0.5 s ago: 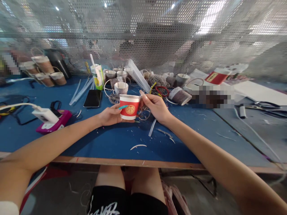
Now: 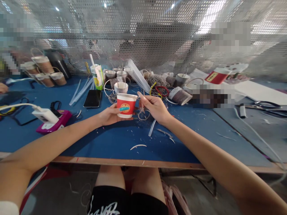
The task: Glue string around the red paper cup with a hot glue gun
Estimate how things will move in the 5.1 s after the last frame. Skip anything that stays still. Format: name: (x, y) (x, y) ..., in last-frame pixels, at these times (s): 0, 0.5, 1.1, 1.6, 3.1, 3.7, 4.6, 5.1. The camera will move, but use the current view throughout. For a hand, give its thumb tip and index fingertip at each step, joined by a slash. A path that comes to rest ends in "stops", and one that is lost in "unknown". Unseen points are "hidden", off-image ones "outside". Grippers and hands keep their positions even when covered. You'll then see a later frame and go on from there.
left hand: (122, 110)/(131, 104) (119, 109)/(130, 106) (121, 109)/(131, 105) (121, 110)/(133, 105) (119, 108)/(131, 106) (116, 109)/(132, 108) (120, 108)/(131, 104) (121, 107)/(130, 104)
right hand: (140, 95)/(143, 108) (141, 96)/(142, 108) (139, 97)/(141, 109) (140, 97)/(142, 109) (140, 97)/(143, 109) (138, 97)/(140, 110) (148, 95)/(145, 96) unknown

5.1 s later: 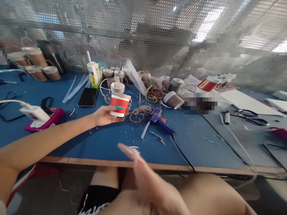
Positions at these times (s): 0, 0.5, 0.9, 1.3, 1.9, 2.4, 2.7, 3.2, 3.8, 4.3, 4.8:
red paper cup: (120, 105) (120, 106) (120, 106) (122, 105) (122, 105) (119, 102) (121, 104) (120, 104) (117, 103) (124, 117) (124, 117)
left hand: (116, 108)/(126, 105) (116, 108)/(125, 106) (119, 111)/(125, 105) (124, 115)/(122, 100) (124, 114)/(121, 98) (124, 111)/(120, 97) (124, 114)/(121, 99) (121, 112)/(115, 93) (114, 110)/(108, 90) (114, 102)/(113, 94) (142, 98)/(139, 101)

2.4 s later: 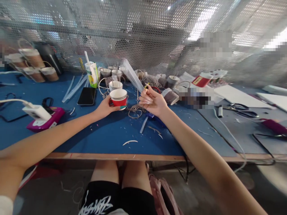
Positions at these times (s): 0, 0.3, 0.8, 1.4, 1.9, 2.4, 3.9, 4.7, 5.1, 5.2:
red paper cup: (118, 99) (120, 101) (119, 101) (116, 99) (123, 112) (123, 112) (123, 112) (118, 105) (117, 107) (117, 107)
left hand: (123, 108)/(119, 95) (123, 111)/(120, 97) (120, 110)/(114, 92) (113, 108)/(107, 89) (113, 100)/(112, 91) (140, 95)/(137, 98) (108, 92)/(108, 88) (122, 108)/(120, 98) (119, 105)/(122, 101) (118, 106)/(122, 101)
right hand: (146, 85)/(147, 92) (147, 84)/(140, 89) (150, 83)/(140, 86) (152, 82)/(140, 85) (153, 81)/(139, 84) (162, 75)/(138, 81) (145, 86)/(139, 97) (142, 96)/(129, 105) (130, 104)/(132, 112) (130, 103)/(133, 113)

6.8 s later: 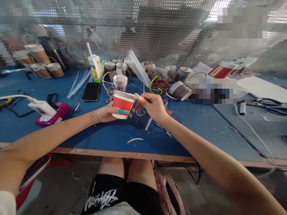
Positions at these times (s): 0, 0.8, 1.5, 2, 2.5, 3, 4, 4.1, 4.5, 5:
red paper cup: (122, 105) (118, 94) (118, 94) (121, 97) (123, 99) (123, 99) (121, 98) (121, 98) stops
blue hot glue gun: (165, 107) (164, 112) (177, 88) (164, 94) (160, 96) stops
left hand: (121, 111)/(130, 105) (120, 99)/(124, 91) (122, 98)/(125, 94) (125, 99)/(128, 101) (129, 102)/(129, 101) (129, 101)/(129, 102) (125, 98)/(128, 102) (125, 98)/(128, 101) stops
right hand: (135, 96)/(138, 106) (159, 113)/(167, 106) (164, 93)/(163, 96) (143, 98)/(150, 104) (142, 101)/(148, 107) (143, 102)/(149, 105) (147, 103)/(151, 106) (148, 104)/(152, 106) stops

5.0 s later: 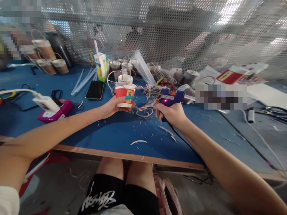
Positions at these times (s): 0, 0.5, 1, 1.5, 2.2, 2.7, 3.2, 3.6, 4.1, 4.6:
red paper cup: (125, 96) (124, 95) (126, 96) (129, 101) (128, 100) (130, 101) (129, 100) (129, 100) (132, 101) (133, 104)
jute string: (146, 109) (146, 109) (146, 109) (140, 109) (143, 110) (144, 110) (144, 110) (145, 110) stops
blue hot glue gun: (170, 98) (167, 98) (169, 106) (171, 114) stops
left hand: (128, 97)/(132, 101) (129, 97)/(131, 100) (127, 98)/(131, 100) (130, 103)/(134, 101) (133, 102)/(135, 101) (130, 104)/(134, 100) (129, 100)/(132, 98) (128, 101)/(133, 99) (129, 104)/(135, 100) (126, 102)/(138, 102)
right hand: (155, 106)/(158, 105) (158, 105)/(171, 108) (146, 106)/(153, 101) (142, 105)/(140, 109) (154, 87)/(156, 104) (152, 89)/(152, 103) (154, 89)/(153, 102) (154, 89)/(152, 102) (152, 90)/(152, 103) (150, 91)/(150, 105)

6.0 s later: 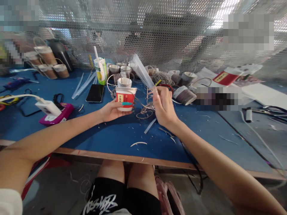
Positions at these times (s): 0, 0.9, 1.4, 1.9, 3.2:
blue hot glue gun: (174, 113) (190, 99) (167, 96) (170, 100) (166, 102)
left hand: (124, 103)/(130, 99) (130, 107)/(128, 97) (131, 112)/(121, 93) (129, 101)/(129, 96) (131, 105)/(132, 98)
right hand: (154, 91)/(149, 92) (183, 106)/(181, 109) (164, 100)/(162, 100) (161, 98)/(159, 105) (147, 103)/(154, 114)

